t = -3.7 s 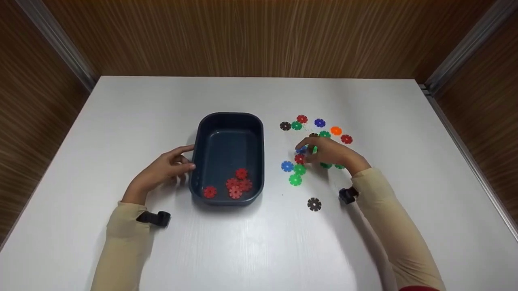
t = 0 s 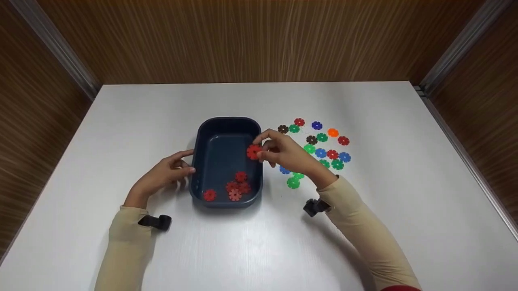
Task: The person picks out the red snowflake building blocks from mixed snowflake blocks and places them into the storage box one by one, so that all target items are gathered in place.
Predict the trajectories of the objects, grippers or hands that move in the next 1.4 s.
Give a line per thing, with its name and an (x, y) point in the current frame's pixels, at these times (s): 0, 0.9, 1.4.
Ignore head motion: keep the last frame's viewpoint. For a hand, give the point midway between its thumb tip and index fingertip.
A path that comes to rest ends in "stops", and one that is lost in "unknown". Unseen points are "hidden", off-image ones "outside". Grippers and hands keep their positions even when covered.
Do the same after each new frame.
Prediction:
red snowflake block: (253, 152) (231, 160) (229, 183)
right hand: (260, 148) (237, 157) (240, 158)

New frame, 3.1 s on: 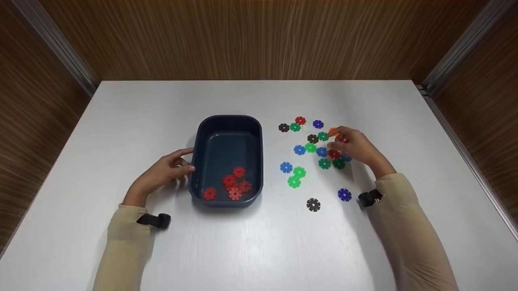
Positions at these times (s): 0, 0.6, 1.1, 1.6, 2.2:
red snowflake block: (333, 154) (333, 154) (332, 153) (333, 152) (327, 136)
right hand: (331, 140) (337, 151) (336, 152) (336, 150) (329, 135)

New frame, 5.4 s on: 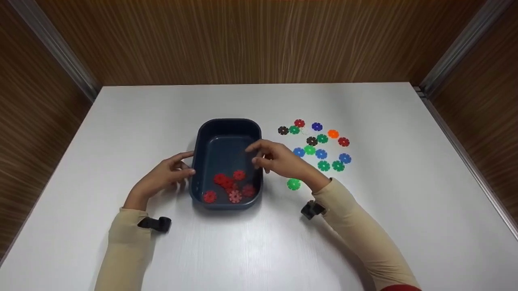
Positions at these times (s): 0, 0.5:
right hand: (254, 155) (284, 136)

